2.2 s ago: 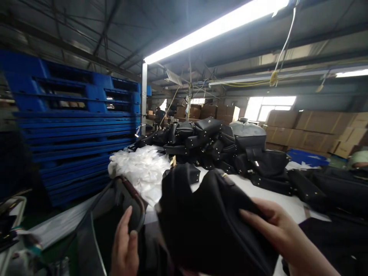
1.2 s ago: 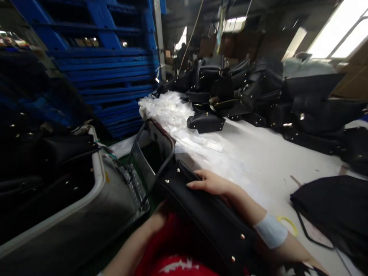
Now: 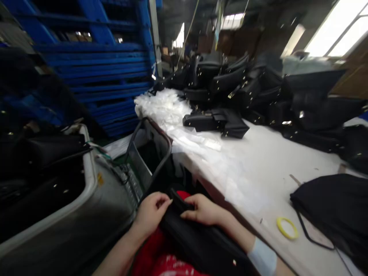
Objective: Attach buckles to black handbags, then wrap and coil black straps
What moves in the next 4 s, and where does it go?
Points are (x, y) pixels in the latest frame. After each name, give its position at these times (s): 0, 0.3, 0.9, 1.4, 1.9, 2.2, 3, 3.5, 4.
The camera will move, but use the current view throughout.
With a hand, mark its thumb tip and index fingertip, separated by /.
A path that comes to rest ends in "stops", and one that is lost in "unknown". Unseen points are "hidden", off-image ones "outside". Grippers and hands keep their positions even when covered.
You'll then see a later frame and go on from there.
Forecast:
black handbag with gold clasp: (204, 242) (206, 242) (203, 235) (211, 234) (195, 228) (176, 206) (173, 210) (170, 216) (171, 227)
left hand: (170, 198)/(168, 203) (159, 203)/(155, 203) (169, 211)/(165, 213) (178, 201)/(173, 196) (130, 188)/(127, 185) (148, 184)/(148, 182) (168, 193)/(168, 191) (143, 196)/(145, 191) (147, 217)/(156, 216)
right hand: (183, 217)/(182, 216) (189, 213)/(185, 212) (187, 213)/(184, 212) (189, 206)/(192, 205) (169, 207)/(171, 209) (156, 240)/(159, 241) unknown

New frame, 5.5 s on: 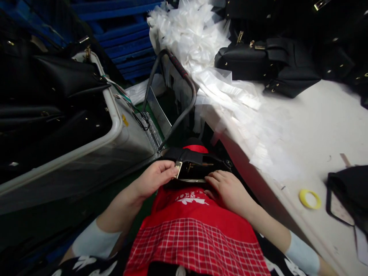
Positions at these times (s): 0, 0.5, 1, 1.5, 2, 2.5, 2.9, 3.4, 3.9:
black handbag with gold clasp: (200, 170) (194, 172) (209, 143) (212, 187) (211, 181) (213, 179) (213, 178) (211, 177) (209, 176)
left hand: (181, 169)/(173, 179) (185, 144)/(174, 155) (129, 176)/(112, 213) (164, 141)/(160, 156) (183, 173)/(170, 172) (182, 180)/(172, 173) (177, 169)/(170, 170) (177, 168)/(170, 168) (173, 167)/(165, 166)
right hand: (206, 189)/(206, 184) (202, 165)/(198, 173) unknown

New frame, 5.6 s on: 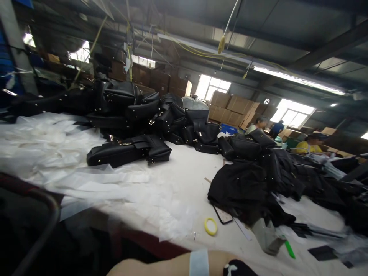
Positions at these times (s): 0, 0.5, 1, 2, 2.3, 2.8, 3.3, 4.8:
black handbag with gold clasp and buckled strap: (155, 150) (155, 150) (155, 150) (157, 146) (168, 146) (111, 259) outside outside

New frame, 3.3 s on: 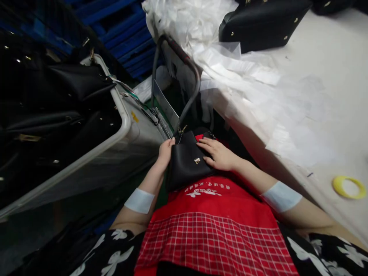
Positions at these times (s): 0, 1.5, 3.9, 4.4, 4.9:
black handbag with gold clasp and buckled strap: (193, 163) (202, 154) hidden hidden (212, 167)
left hand: (175, 137)/(174, 147) (150, 133)/(144, 140) (134, 115)/(139, 118) (175, 144)/(175, 141) (177, 144)/(181, 142)
right hand: (204, 160)/(197, 145) (199, 175)/(207, 176) unknown

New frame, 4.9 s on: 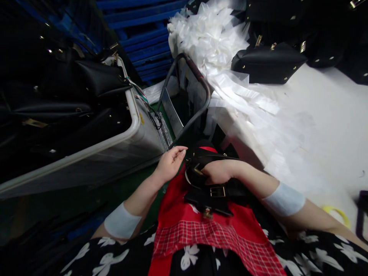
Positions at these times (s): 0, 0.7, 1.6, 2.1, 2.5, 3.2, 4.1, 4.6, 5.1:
black handbag with gold clasp and buckled strap: (216, 180) (219, 176) (216, 176) (220, 174) (220, 173) (218, 173) (207, 171) (209, 168) (215, 162)
left hand: (185, 152)/(187, 151) (190, 163)/(191, 153) (191, 157)/(194, 150) (193, 156)/(195, 148) (193, 155)/(196, 148) (192, 156)/(195, 149) (180, 155)/(181, 150) (184, 151)/(183, 145) (201, 153)/(202, 154)
right hand: (208, 184)/(207, 184) (195, 163)/(195, 163) (197, 157)/(198, 158) (198, 157)/(198, 152) (197, 156)/(197, 155) (197, 157)/(196, 156) (211, 188)/(204, 179) (203, 196)/(191, 188) (209, 167)/(201, 169)

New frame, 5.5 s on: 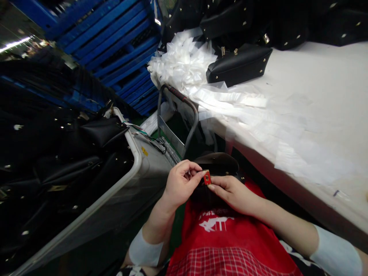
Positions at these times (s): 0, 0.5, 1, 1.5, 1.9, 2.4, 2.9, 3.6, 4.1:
black handbag with gold clasp and buckled strap: (216, 176) (215, 177) (214, 176) (214, 178) (210, 177) (209, 169) (200, 169) (214, 158) (219, 178)
left hand: (204, 172)/(201, 173) (201, 171)/(200, 177) (203, 173)/(203, 175) (185, 178)/(185, 181) (169, 168)/(174, 168) (196, 165)/(196, 169) unknown
right hand: (209, 186)/(206, 194) (206, 187)/(210, 196) (210, 177)/(215, 188) (220, 180)/(215, 189) (216, 184)/(210, 191) (216, 151)/(215, 147) (212, 181)/(214, 172) (233, 153)/(225, 149) (235, 167)/(226, 161)

